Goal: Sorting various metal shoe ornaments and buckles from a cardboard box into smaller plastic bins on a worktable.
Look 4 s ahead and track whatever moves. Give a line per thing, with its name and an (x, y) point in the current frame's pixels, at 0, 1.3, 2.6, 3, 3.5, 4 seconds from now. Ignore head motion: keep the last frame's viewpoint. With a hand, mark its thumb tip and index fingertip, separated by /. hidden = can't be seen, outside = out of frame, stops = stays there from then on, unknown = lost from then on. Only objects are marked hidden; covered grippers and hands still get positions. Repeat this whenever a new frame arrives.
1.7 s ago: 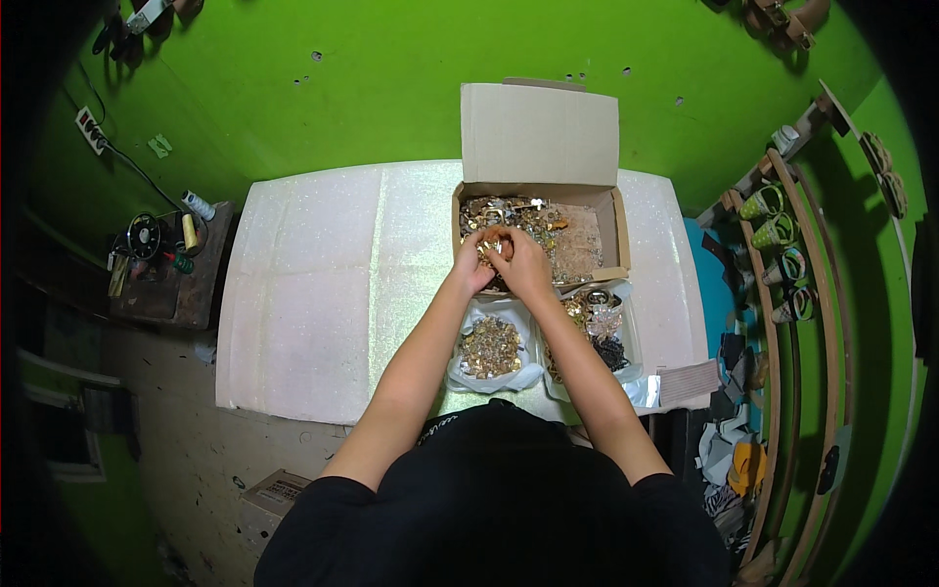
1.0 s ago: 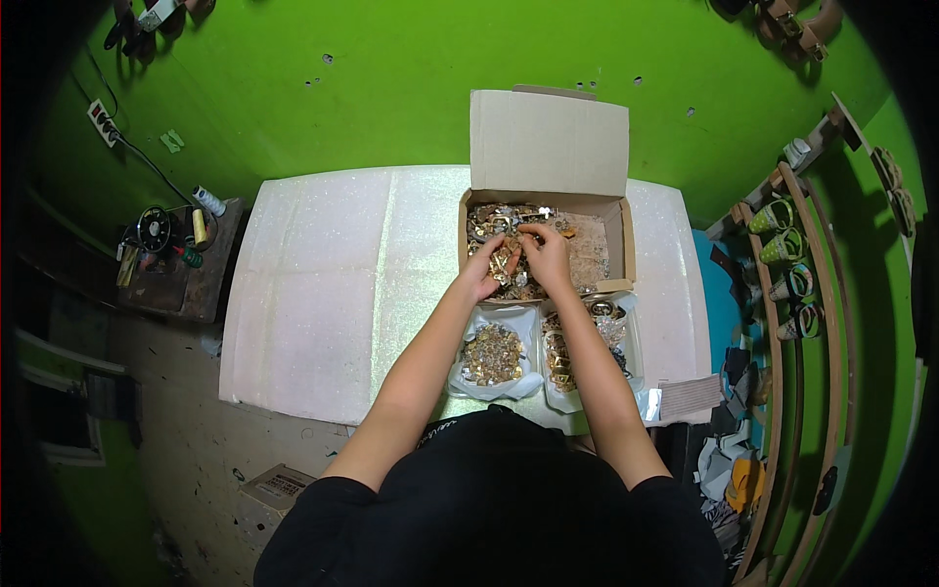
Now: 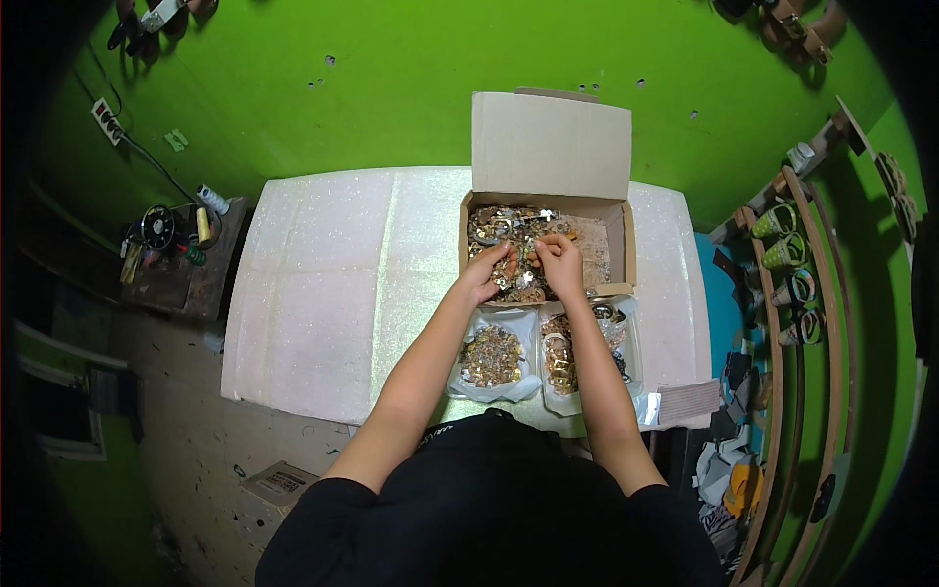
small gold ornament: (537, 245) (588, 316) (585, 340) hidden hidden hidden
left hand: (507, 242)/(512, 248) (509, 239)/(513, 239) (507, 239)/(510, 240) (506, 239)/(511, 240) (489, 235)/(505, 238) (494, 241)/(506, 241)
right hand: (538, 243)/(538, 241) (591, 318)/(586, 317) (593, 347)/(591, 338) (594, 342)/(598, 341) (523, 277)/(526, 272) (515, 263)/(519, 255)

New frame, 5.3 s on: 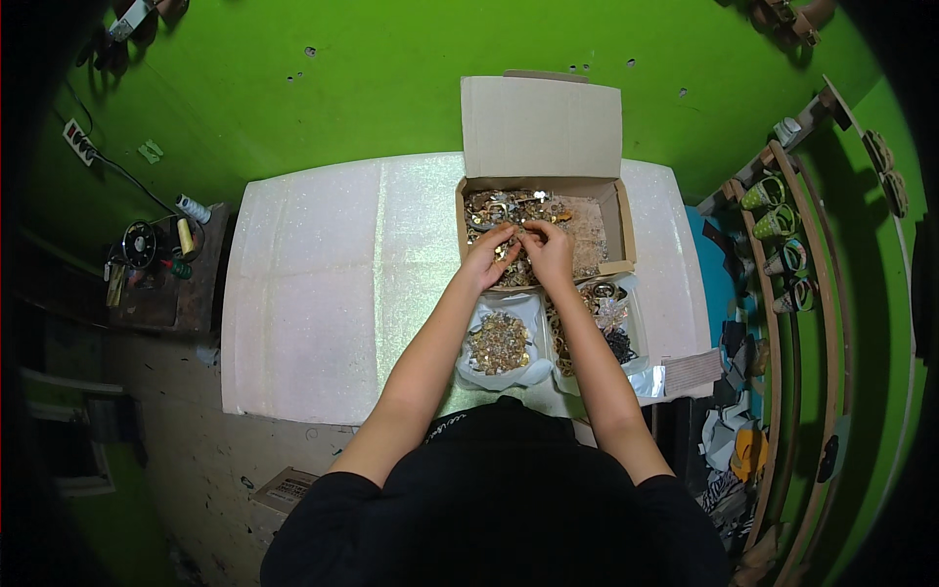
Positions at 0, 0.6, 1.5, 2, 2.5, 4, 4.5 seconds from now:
small gold ornament: (519, 232) (557, 244) (592, 309) hidden hidden hidden hidden
small metal ornament: hidden hidden hidden hidden hidden (502, 231) (545, 256)
left hand: (508, 229)/(509, 225) (503, 227)/(507, 225) (499, 223)/(501, 221) (491, 219)/(502, 223) (485, 228)/(507, 220) stops
right hand: (527, 234)/(530, 227) (561, 246)/(557, 243) (600, 311)/(596, 304) (574, 298)/(576, 292) (505, 259)/(497, 244) (505, 239)/(509, 232) (550, 248)/(543, 252)

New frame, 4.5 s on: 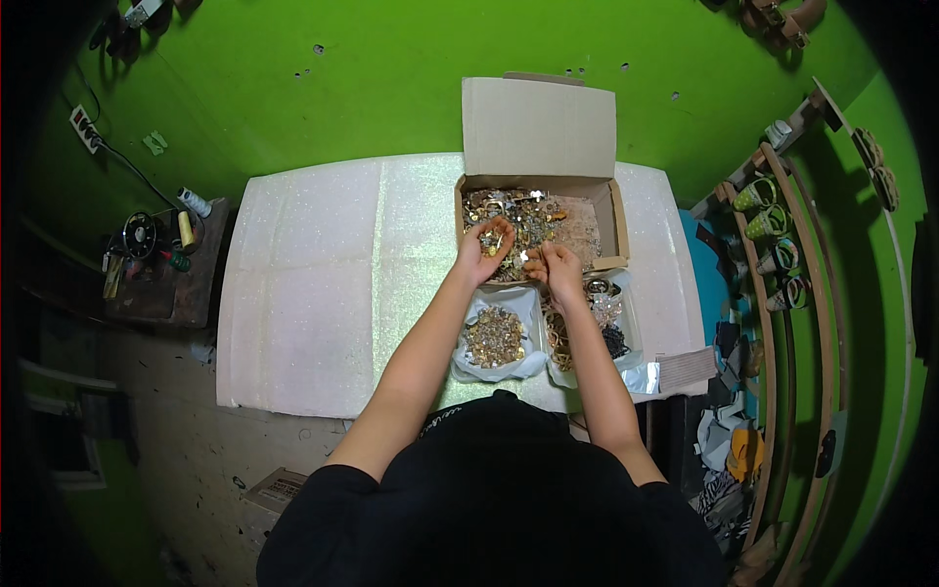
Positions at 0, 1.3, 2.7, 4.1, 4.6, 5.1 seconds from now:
small metal ornament: (540, 251) (590, 314) hidden hidden hidden hidden
right hand: (545, 243)/(539, 247) (597, 316)/(596, 310) (500, 239)/(496, 241) (514, 240)/(512, 233) (507, 243)/(504, 227) (507, 236)/(511, 225)

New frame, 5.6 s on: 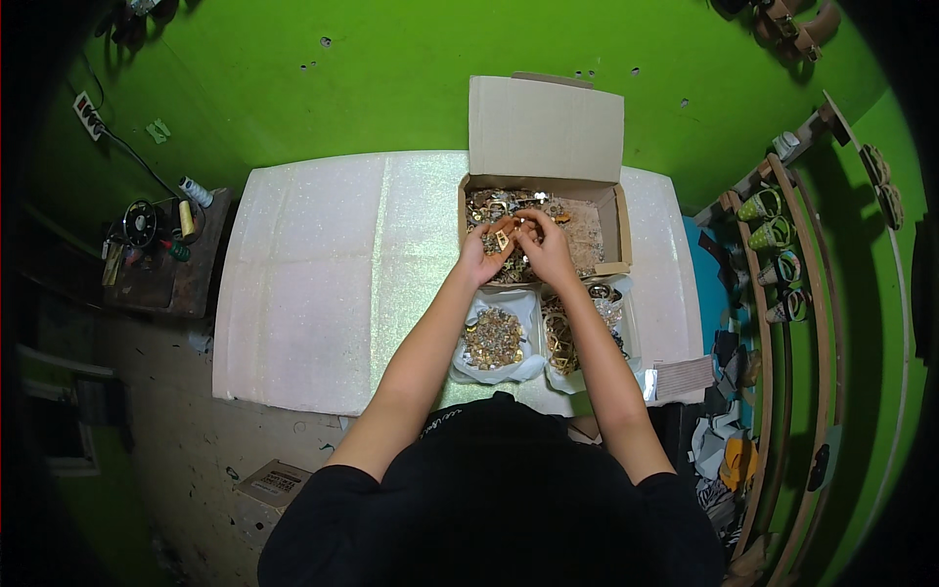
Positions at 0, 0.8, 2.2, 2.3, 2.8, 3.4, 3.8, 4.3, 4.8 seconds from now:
square gold buckle: (500, 239) (502, 238) (518, 237) (520, 232) (544, 250) (537, 256) (528, 263) hidden hidden
right hand: (521, 233)/(518, 226) (527, 296)/(527, 291) (521, 237)/(522, 234) (527, 232)/(528, 232) (549, 246)/(547, 246) (542, 258)/(536, 252) (536, 264)/(529, 260) (529, 276)/(517, 281) (520, 253)/(517, 245)

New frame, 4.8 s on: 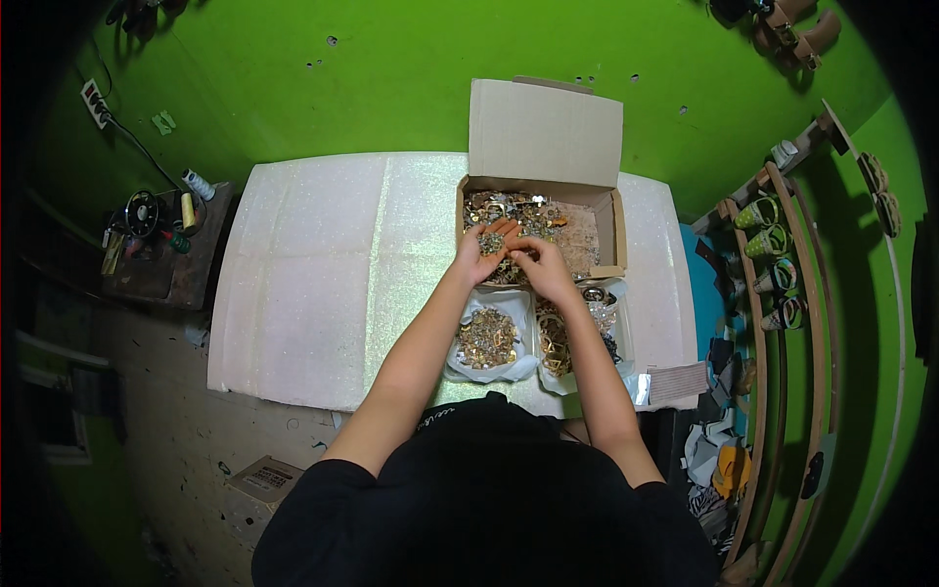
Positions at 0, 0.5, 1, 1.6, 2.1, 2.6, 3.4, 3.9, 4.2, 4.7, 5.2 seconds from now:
tiny metal stud: hidden hidden (501, 236) (522, 291) hidden hidden hidden hidden hidden hidden hidden
right hand: (515, 255)/(513, 246) (500, 247)/(507, 237) (508, 240)/(507, 235) (529, 295)/(525, 289) (492, 257)/(493, 246) (507, 250)/(509, 249) (503, 243)/(503, 233) (503, 235)/(503, 229) (508, 229)/(508, 226) (503, 236)/(506, 231) (499, 237)/(505, 234)

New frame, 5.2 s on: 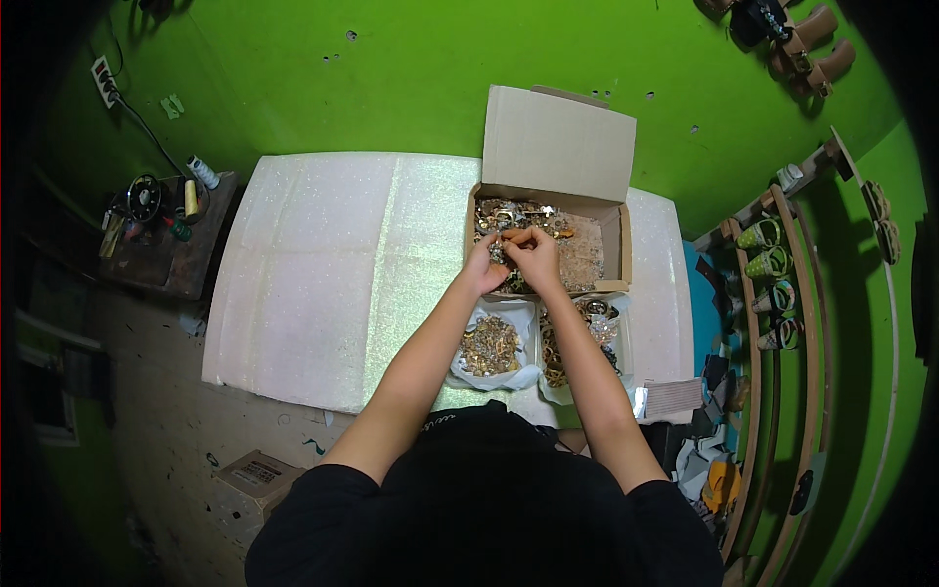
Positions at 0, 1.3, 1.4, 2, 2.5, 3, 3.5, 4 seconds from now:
right hand: (507, 246)/(513, 243) (514, 270)/(515, 265) (505, 254)/(505, 246) (509, 238)/(510, 234) (520, 241)/(525, 232) stops

